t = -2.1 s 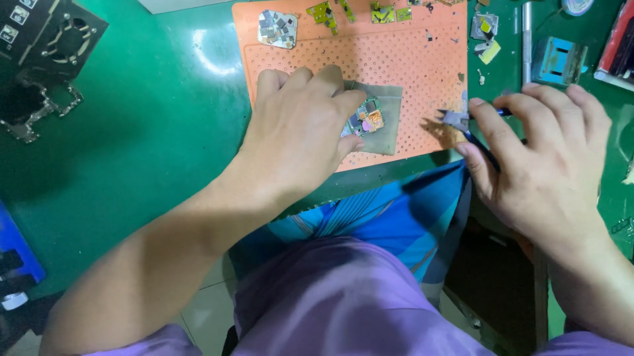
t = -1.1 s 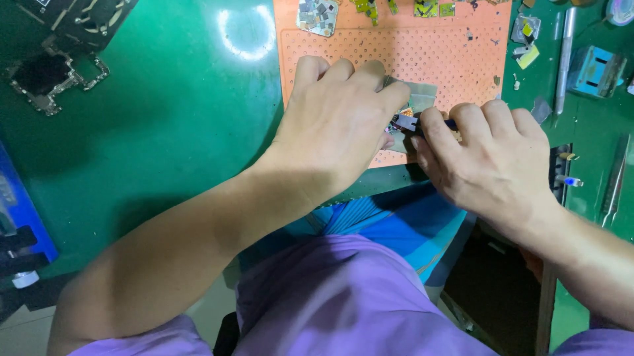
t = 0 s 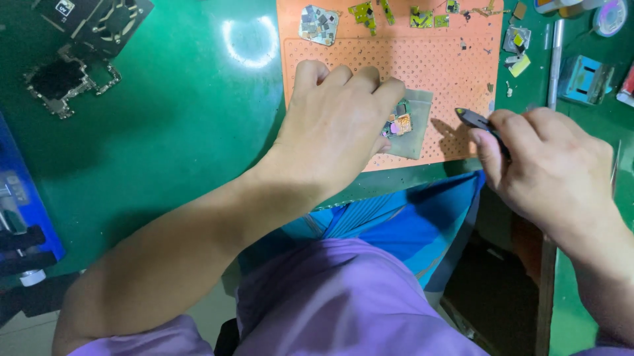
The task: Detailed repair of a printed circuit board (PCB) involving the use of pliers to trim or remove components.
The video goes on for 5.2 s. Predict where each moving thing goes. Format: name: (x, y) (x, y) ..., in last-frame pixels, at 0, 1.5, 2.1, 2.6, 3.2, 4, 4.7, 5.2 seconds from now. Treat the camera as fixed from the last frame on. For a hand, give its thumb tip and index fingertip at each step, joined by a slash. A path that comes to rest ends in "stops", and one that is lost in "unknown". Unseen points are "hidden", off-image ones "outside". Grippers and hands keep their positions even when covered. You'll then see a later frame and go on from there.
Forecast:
blue-handled cutting pliers: (487, 128) (551, 137) (496, 136) (524, 158) (505, 153) (492, 158) (491, 160) (499, 157)
small green circuit board: (395, 122) (445, 138) (428, 143) (447, 176) (458, 160) (451, 160) (458, 156) (462, 157)
left hand: (383, 144)/(383, 104) (438, 140)/(457, 77) (451, 151)/(457, 84) (451, 156)/(446, 149) (444, 204)/(467, 121) (438, 202)/(460, 127) (449, 196)/(470, 121) (452, 195)/(477, 123)
right hand: (481, 132)/(494, 122) (513, 143)/(531, 113) (454, 151)/(464, 126) (479, 168)/(475, 141) (501, 175)/(516, 123) (491, 177)/(503, 132) (496, 177)/(497, 139) (502, 177)/(503, 133)

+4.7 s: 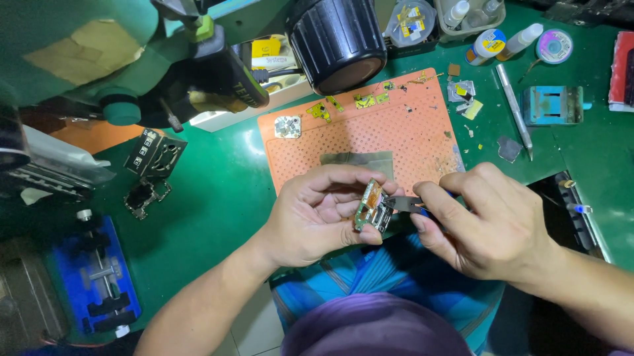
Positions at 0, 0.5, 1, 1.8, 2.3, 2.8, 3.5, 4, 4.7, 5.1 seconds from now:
left hand: (374, 241)/(377, 181) (376, 240)/(379, 182) (378, 240)/(383, 183) (380, 246)/(387, 190) (380, 244)/(378, 188) (382, 247)/(380, 192) (378, 247)/(385, 190) (383, 247)/(377, 192) (379, 247)/(383, 191) (380, 238)/(374, 182)
right hand: (421, 220)/(420, 187) (420, 219)/(419, 183) (421, 219)/(417, 189) (423, 224)/(413, 196) (422, 217)/(422, 180) (423, 223)/(422, 186) (431, 222)/(413, 205) (419, 220)/(422, 183) (431, 222)/(414, 203) (425, 218)/(408, 193)

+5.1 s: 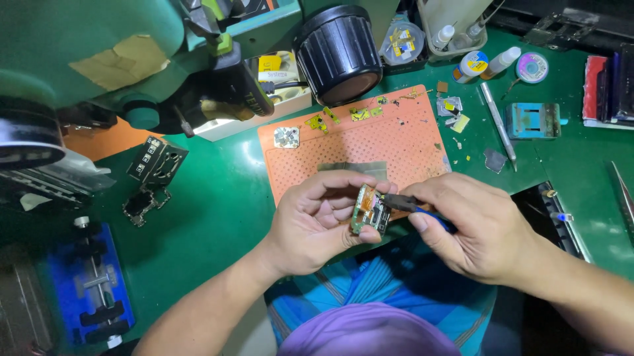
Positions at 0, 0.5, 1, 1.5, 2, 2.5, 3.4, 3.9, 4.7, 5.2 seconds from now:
blue-handled cutting pliers: (413, 206) (414, 201) (414, 204) (413, 206) (414, 210) (410, 200) (407, 195) (406, 198) (402, 197) (412, 192)
left hand: (375, 240)/(369, 186) (365, 232)/(358, 177) (374, 237)/(367, 191) (378, 241)/(370, 191) (374, 244)/(369, 192) (378, 238)/(361, 185) (375, 231)/(361, 182) (377, 237)/(357, 185) (378, 228)/(368, 179) (369, 221)/(370, 175)
right hand: (417, 220)/(401, 198) (418, 215)/(414, 183) (415, 220)/(413, 189) (414, 220)/(417, 192) (417, 226)/(411, 205) (409, 215)/(409, 191) (410, 215)/(405, 179) (407, 215)/(407, 185) (400, 210)/(405, 194) (415, 204)/(411, 191)

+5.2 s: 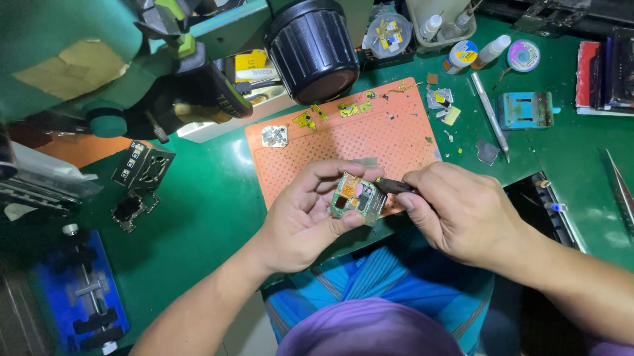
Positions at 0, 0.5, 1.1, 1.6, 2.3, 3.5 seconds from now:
blue-handled cutting pliers: (404, 188) (411, 179) (412, 170) (420, 194) (411, 183) (457, 176)
small green circuit board: (358, 199) (342, 182) (346, 183) (354, 193) (360, 201) (331, 180)
left hand: (360, 220)/(359, 173) (343, 188)/(348, 157) (343, 186)/(342, 161) (353, 197)/(345, 174) (362, 219)/(363, 187) (338, 178)/(336, 157)
right hand: (407, 200)/(403, 187) (398, 187)/(429, 181) (411, 185)/(411, 156) (390, 213)/(398, 190) (388, 200)/(392, 189) (449, 185)/(440, 154)

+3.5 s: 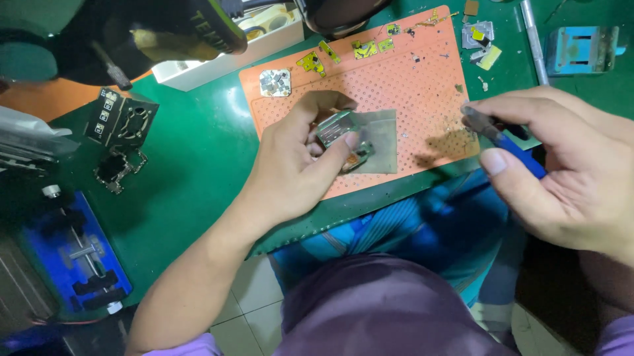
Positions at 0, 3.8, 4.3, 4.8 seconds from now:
blue-handled cutting pliers: (499, 136) hidden (386, 154) (388, 152)
left hand: (351, 136)/(349, 110) (345, 163)/(340, 143) unknown

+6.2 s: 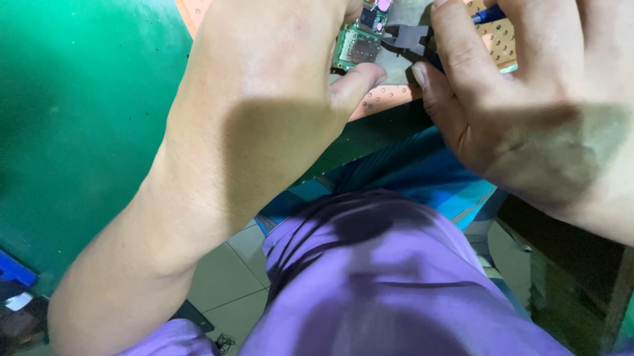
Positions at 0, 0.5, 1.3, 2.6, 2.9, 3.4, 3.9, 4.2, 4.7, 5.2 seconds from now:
blue-handled cutting pliers: (430, 42) (425, 41) (422, 42) (424, 44) (424, 47) (442, 41) (557, 10) (555, 26) (554, 15) (553, 39)
small green circuit board: (365, 30) (365, 29) (365, 28) (364, 26) (365, 27) (363, 24) (418, 10) (433, 11) (436, 22) (439, 33)
left hand: (353, 71)/(333, 45) (353, 66)/(348, 33) (357, 67)/(355, 25) (356, 65)/(348, 34) (352, 67)/(344, 37) (361, 69)/(335, 43) (403, 65)/(359, 42) (445, 91)/(368, 31) (442, 99)/(378, 54) (446, 106)/(381, 57)
right hand: (423, 49)/outside (429, 47)/(451, 2) (425, 47)/(450, 2) (421, 48)/(448, 5) (415, 57)/(446, 10) (430, 49)/(457, 3) (528, 30)/outside (486, 60)/outside (473, 58)/outside (469, 66)/outside

